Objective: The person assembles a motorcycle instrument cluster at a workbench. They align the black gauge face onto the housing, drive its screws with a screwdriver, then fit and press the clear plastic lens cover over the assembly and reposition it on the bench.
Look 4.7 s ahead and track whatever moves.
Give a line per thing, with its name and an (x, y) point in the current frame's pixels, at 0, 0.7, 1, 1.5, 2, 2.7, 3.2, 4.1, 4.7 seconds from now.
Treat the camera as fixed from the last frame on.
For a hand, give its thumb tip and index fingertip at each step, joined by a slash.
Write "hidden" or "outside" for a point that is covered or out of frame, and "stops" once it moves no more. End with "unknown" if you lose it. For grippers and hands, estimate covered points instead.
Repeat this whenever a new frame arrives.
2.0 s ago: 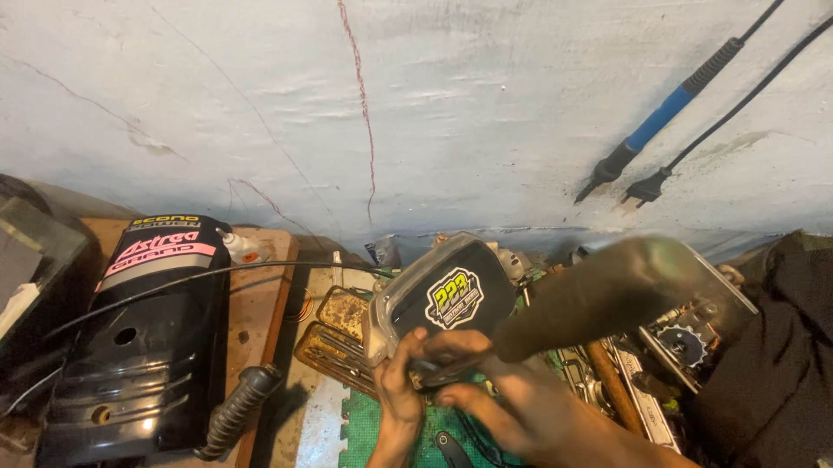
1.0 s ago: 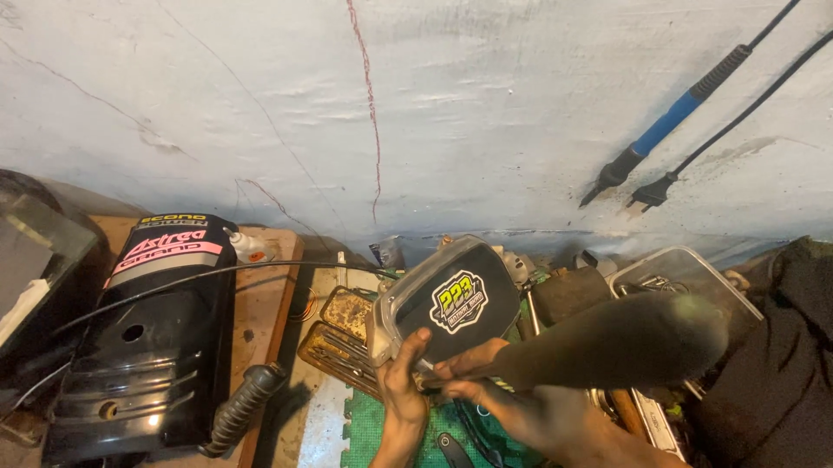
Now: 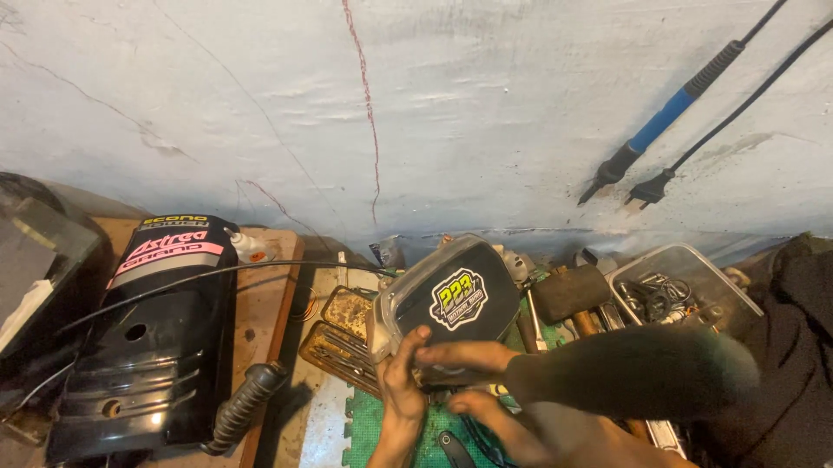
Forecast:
instrument cluster with black face and 223 sticker: (448, 307) (447, 311) (444, 305) (444, 303) (447, 309) (443, 343) (440, 343) (446, 337) (449, 333)
long screwdriver with dark handle: (528, 380) (523, 396) (519, 380) (511, 369) (533, 405) (678, 302) (677, 278) (654, 320) (639, 312)
left hand: (415, 335)/(410, 312) (418, 345)/(425, 330) (412, 336)/(418, 323) (413, 335)/(412, 318) (426, 341)/(396, 301) (424, 385)/(389, 343) (425, 392)/(384, 348) (441, 381)/(398, 345) (438, 379)/(400, 340)
right hand: (460, 401)/(442, 368) (452, 413)/(447, 390) (488, 386)/(454, 379) (461, 396)/(447, 373) (461, 409)/(460, 390) (565, 287)/(577, 273) (571, 277)/(580, 264) (545, 291)/(558, 274) (532, 286)/(540, 271)

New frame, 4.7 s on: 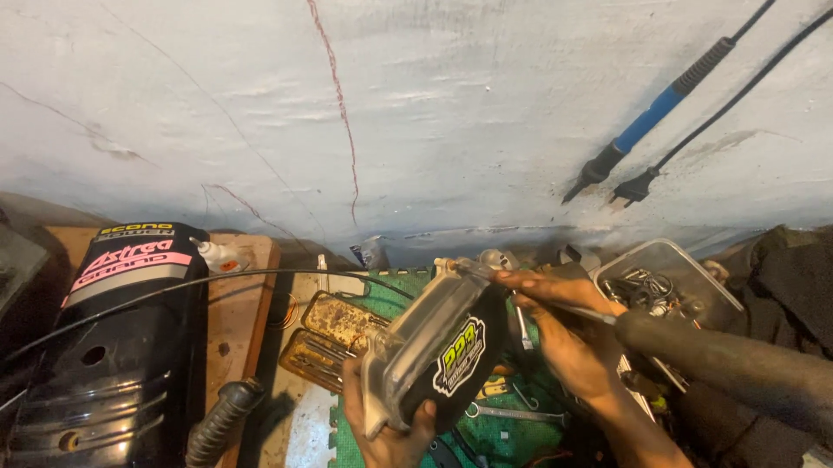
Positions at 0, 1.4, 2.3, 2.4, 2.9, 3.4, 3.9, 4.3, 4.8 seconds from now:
long screwdriver with dark handle: (633, 329) (655, 345) (653, 389) (652, 388) (623, 341) (610, 342) (606, 342) (628, 340) (642, 361)
left hand: (426, 399)/(385, 358) (429, 396)/(381, 362) (440, 386)/(381, 318) (441, 386)/(384, 316) (437, 384)/(385, 315) (435, 383)/(384, 315) (434, 381)/(383, 314) (439, 382)/(388, 313) (441, 382)/(388, 309)
right hand: (522, 301)/(530, 286) (528, 298)/(541, 291) (503, 354)/(522, 349) (497, 350)/(517, 345) (498, 341)/(504, 320) (495, 338)/(497, 322) (493, 337)/(487, 321) (502, 335)/(515, 324) (516, 344)/(514, 322)

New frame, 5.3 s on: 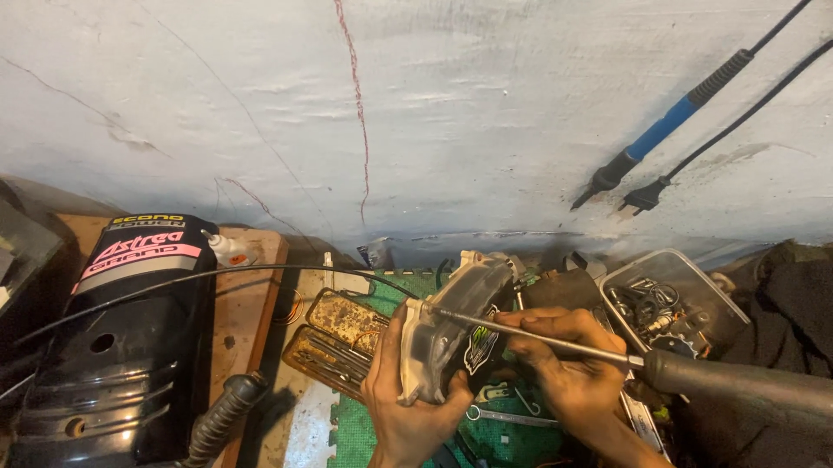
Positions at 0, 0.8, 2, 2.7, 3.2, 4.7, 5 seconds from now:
instrument cluster with black face and 223 sticker: (453, 330) (456, 330) (455, 331) (453, 328) (456, 328) (420, 341) (424, 340)
long screwdriver with dark handle: (656, 368) (652, 368) (647, 360) (649, 355) (655, 372) (705, 396) (698, 380)
left hand: (453, 378)/(402, 302) (453, 375)/(403, 301) (449, 379)/(406, 301) (450, 375)/(402, 298) (457, 375)/(406, 300) (390, 373)/(350, 316) (392, 374)/(357, 314)
right hand: (522, 341)/(528, 329) (524, 346)/(528, 324) (525, 347)/(523, 333) (520, 337)/(525, 318) (520, 345)/(520, 333) (585, 353)/(590, 344) (583, 351)/(584, 337)

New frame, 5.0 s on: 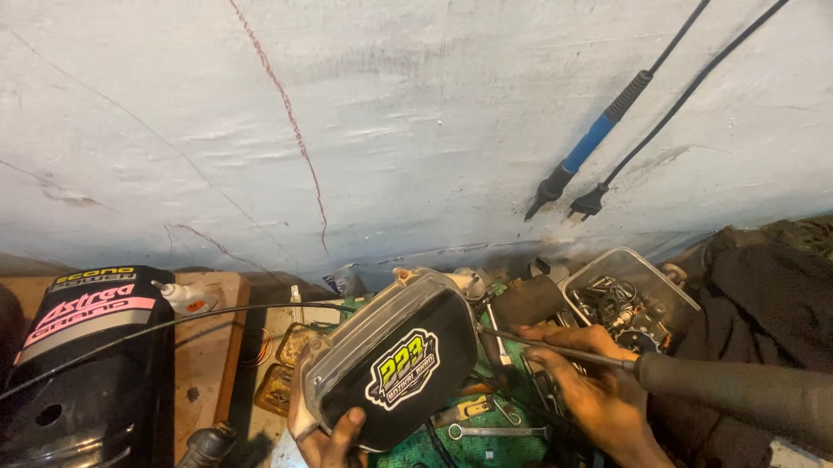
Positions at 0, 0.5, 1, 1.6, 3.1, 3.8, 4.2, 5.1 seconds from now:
long screwdriver with dark handle: (649, 372) (610, 344) (586, 298) (580, 290) (530, 250) (560, 312) (560, 303) (573, 304)
left hand: (358, 402)/(323, 342) (359, 397)/(324, 338) (359, 387)/(325, 337) (357, 387)/(323, 337) (368, 391)/(338, 338) (362, 390)/(335, 342) (358, 396)/(329, 350) (351, 396)/(322, 360)
right hand: (545, 355)/(544, 341) (525, 337)/(522, 323) (510, 321)/(511, 302) (501, 317)/(503, 283) (506, 314)/(503, 292) (511, 327)/(502, 312) (498, 324)/(503, 312) (498, 313)/(492, 299)

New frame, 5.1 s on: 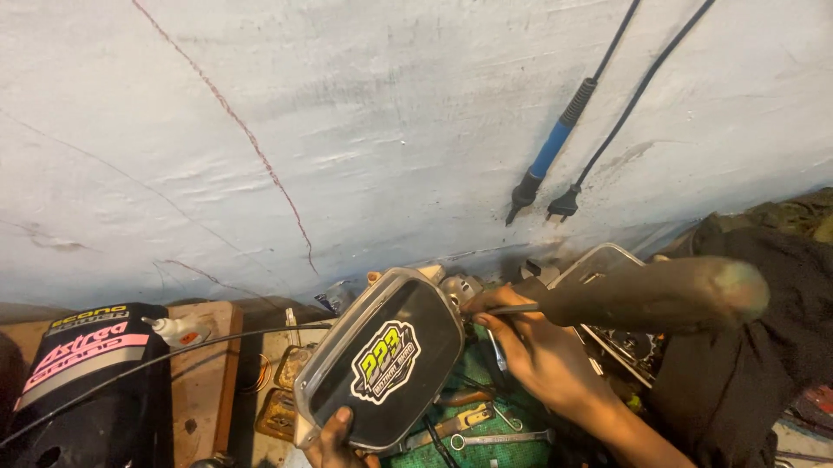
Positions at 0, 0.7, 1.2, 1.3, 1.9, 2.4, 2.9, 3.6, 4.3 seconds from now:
long screwdriver with dark handle: (557, 304) (535, 296) (559, 306) (564, 339) (580, 297) (551, 294) (540, 299) (555, 275) (545, 273)
left hand: (350, 409)/(322, 375) (342, 399)/(324, 374) (343, 407)/(330, 385) (343, 418)/(343, 402) (355, 399)/(319, 361) (348, 403)/(321, 377) (350, 411)/(323, 379) (362, 407)/(323, 372) (353, 395)/(333, 355)
right hand: (485, 317)/(479, 304) (485, 311)/(476, 285) (489, 314)/(478, 294) (486, 319)/(471, 301) (486, 302)/(484, 287) (484, 309)/(482, 297) (486, 316)/(480, 288) (480, 295)/(484, 296) (477, 307)/(483, 297)

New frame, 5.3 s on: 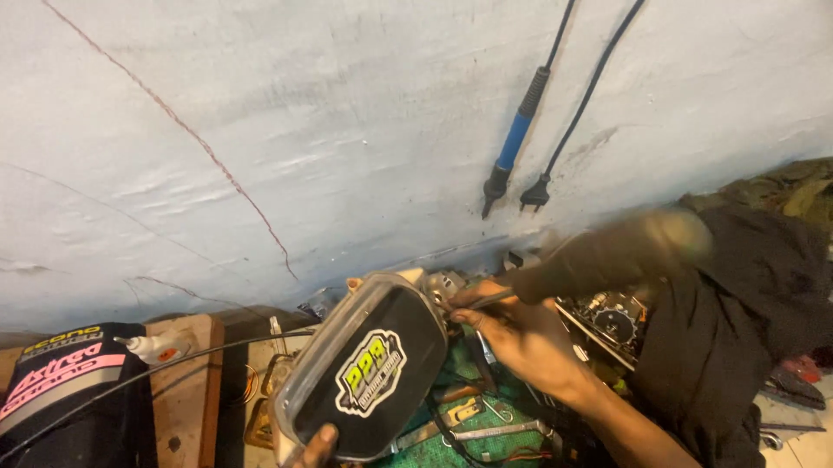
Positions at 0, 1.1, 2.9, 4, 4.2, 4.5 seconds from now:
instrument cluster with black face and 223 sticker: (363, 368) (391, 366) hidden (443, 350) (456, 346) (471, 345)
long screwdriver with dark handle: (530, 285) (526, 281) (411, 374) (447, 440) stops
left hand: (332, 420)/(299, 386) (328, 401)/(304, 342) unknown
right hand: (464, 312)/(458, 297) (496, 334)/(491, 316) (457, 424)/(435, 386) (507, 347)/(497, 286) (521, 336)/(510, 284) (533, 317)/(511, 282)

